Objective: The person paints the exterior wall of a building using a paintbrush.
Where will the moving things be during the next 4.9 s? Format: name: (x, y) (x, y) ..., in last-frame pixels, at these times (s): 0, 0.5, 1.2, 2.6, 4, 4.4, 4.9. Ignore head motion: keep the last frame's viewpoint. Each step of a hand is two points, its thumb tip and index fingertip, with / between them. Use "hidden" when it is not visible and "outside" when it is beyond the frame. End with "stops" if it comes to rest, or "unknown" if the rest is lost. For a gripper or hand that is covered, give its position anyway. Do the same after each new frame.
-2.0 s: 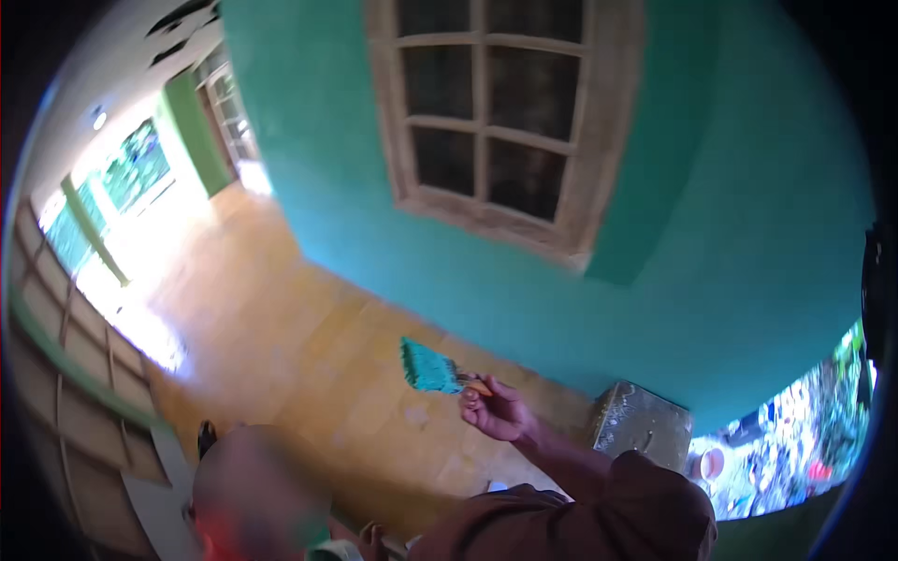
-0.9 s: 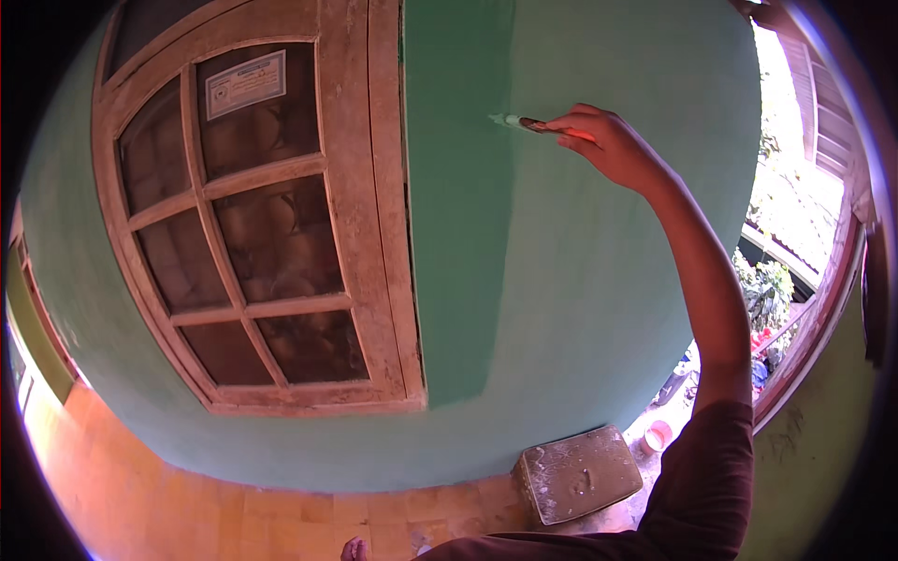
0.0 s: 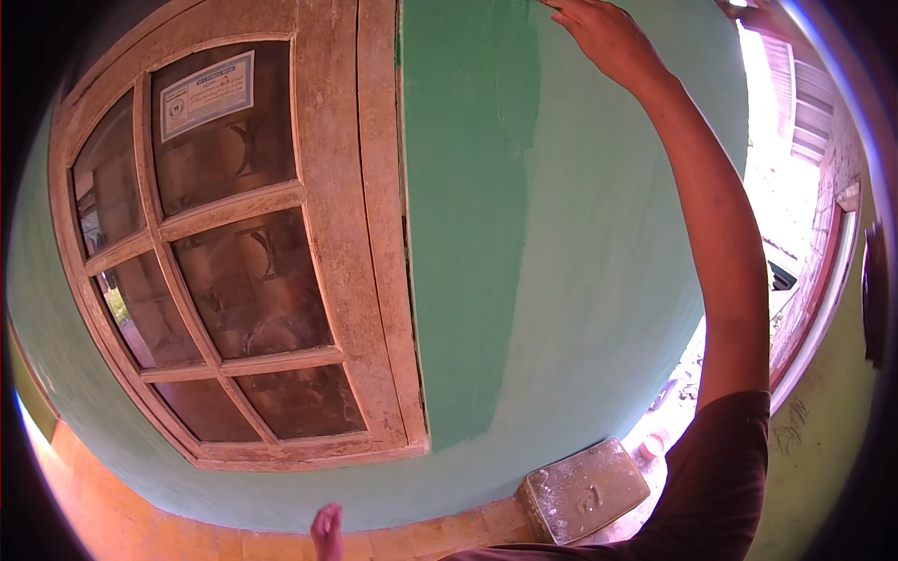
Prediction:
paintbrush with orange-tipped handle: (540, 20) outside (530, 230) (493, 137) (476, 51) (475, 151) (474, 28)
left hand: (341, 516)/(340, 505) (325, 204)/(323, 175) (328, 158)/(311, 118) unknown
right hand: (561, 21)/(558, 8) outside (545, 245)/(537, 236) (503, 144)/(505, 146) (490, 68)/(487, 57) (487, 149)/(485, 149) (482, 29)/(482, 29)

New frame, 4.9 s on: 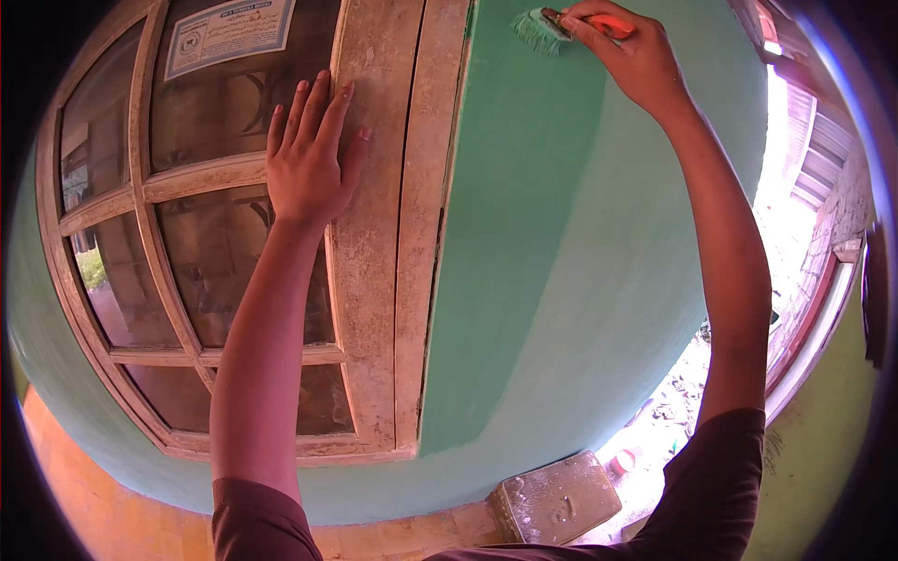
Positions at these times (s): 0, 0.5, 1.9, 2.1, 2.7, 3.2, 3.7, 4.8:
paintbrush with orange-tipped handle: (564, 24) (508, 87) (522, 156) (532, 115) (640, 38) (598, 199) (627, 82) (606, 26)
right hand: (574, 28)/(570, 27) (507, 107)/(513, 92) (528, 126)/(534, 139) (541, 84)/(541, 98) (648, 43)/(646, 47) (619, 206)/(611, 207) (637, 84)/(633, 88) (623, 9)/(614, 18)

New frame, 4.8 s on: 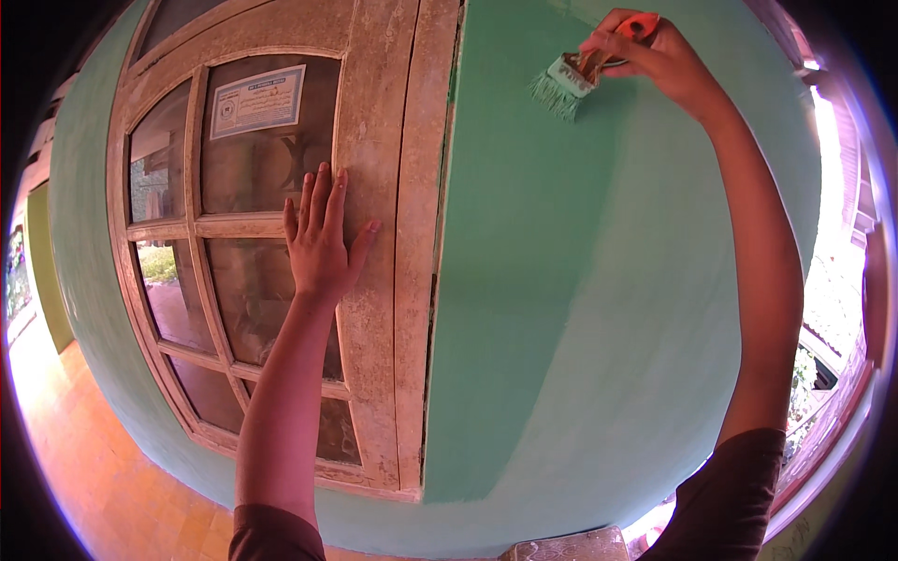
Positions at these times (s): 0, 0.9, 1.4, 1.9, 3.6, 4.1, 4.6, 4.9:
paintbrush with orange-tipped handle: (586, 65) (635, 127) (650, 45) (605, 10) (651, 269) (523, 474) (543, 460) (631, 281)
right hand: (597, 39)/(595, 52) (647, 117)/(641, 118) (653, 40)/(650, 42) (609, 15)/(609, 17) (649, 315)/(642, 302) (518, 508)/(515, 499) (548, 481)/(540, 471) (632, 334)/(617, 321)

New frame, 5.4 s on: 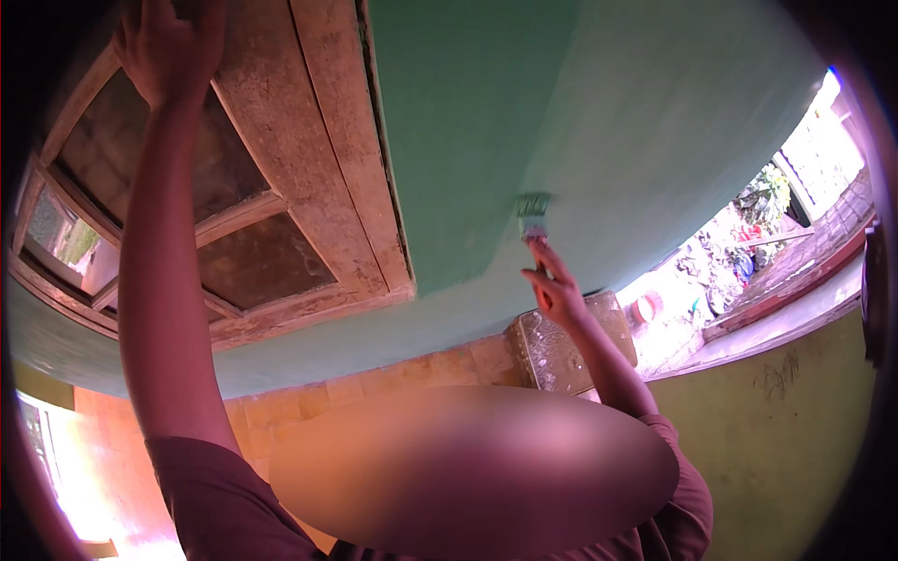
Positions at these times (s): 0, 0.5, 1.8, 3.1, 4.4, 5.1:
paintbrush with orange-tipped handle: (535, 236) (502, 302) (404, 436) outside outside outside
right hand: (538, 275)/(528, 271) (508, 328)/(502, 323) (418, 406)/(413, 409) outside outside outside

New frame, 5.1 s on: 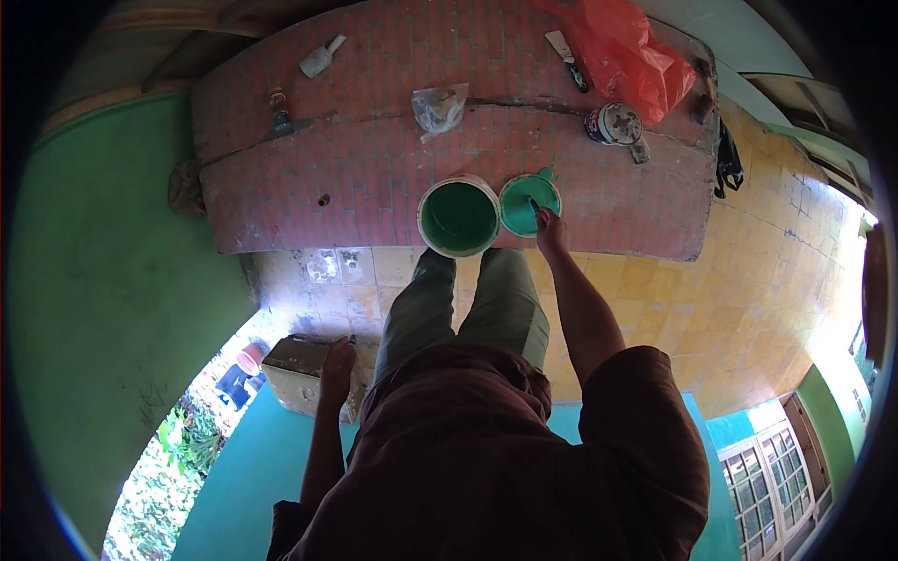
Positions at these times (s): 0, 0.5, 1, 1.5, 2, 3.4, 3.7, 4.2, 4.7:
paintbrush with orange-tipped handle: (535, 208) (543, 204) (545, 212) (545, 214) (548, 227) (528, 541) (489, 541) (417, 536) (335, 543)
left hand: (353, 352)/(347, 339) (349, 350)/(344, 338) (349, 353)/(343, 339) (338, 354)/(332, 341) (340, 343)/(334, 328) (431, 305)/(438, 287) (446, 314)/(457, 297) (450, 318)/(461, 308) (455, 399)/(464, 392)
right hand: (537, 214)/(540, 208) (546, 209)/(549, 204) (551, 215)/(552, 212) (556, 218)/(556, 216) (579, 245)/(570, 240) (525, 543)/(519, 554) (472, 544)/(473, 549) (382, 533)/(392, 535) (313, 534)/(317, 535)

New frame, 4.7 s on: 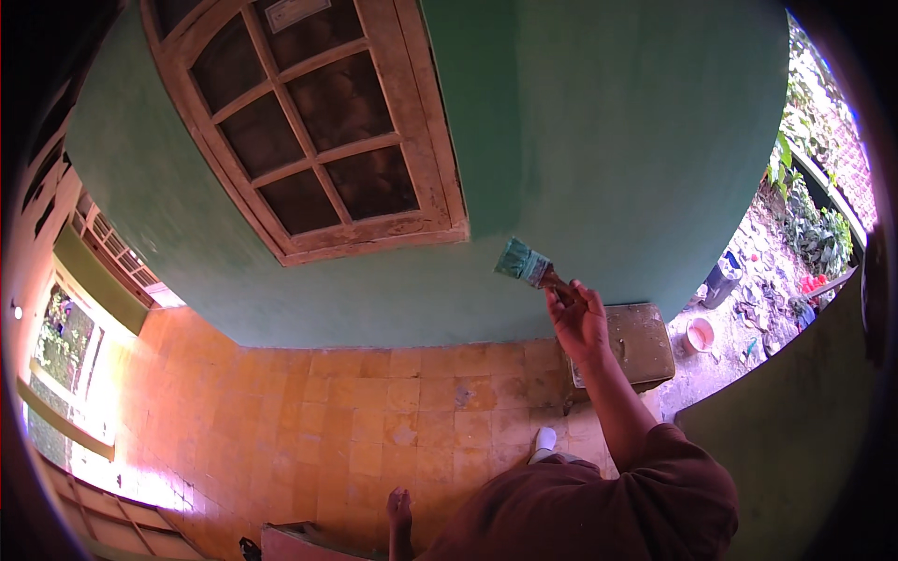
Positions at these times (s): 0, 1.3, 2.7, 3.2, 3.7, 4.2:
paintbrush with orange-tipped handle: (540, 272) (548, 244) (542, 212) (541, 205) (534, 256) (535, 263)
left hand: (406, 493)/(403, 489) (449, 339)/(446, 339) (392, 184)/(393, 177) (404, 171)/(386, 151) unknown
right hand: (583, 286)/(574, 285) (576, 255)/(569, 256) (547, 221)/(544, 224) (545, 217)/(544, 217) (536, 263)/(535, 268) (537, 268)/(537, 272)

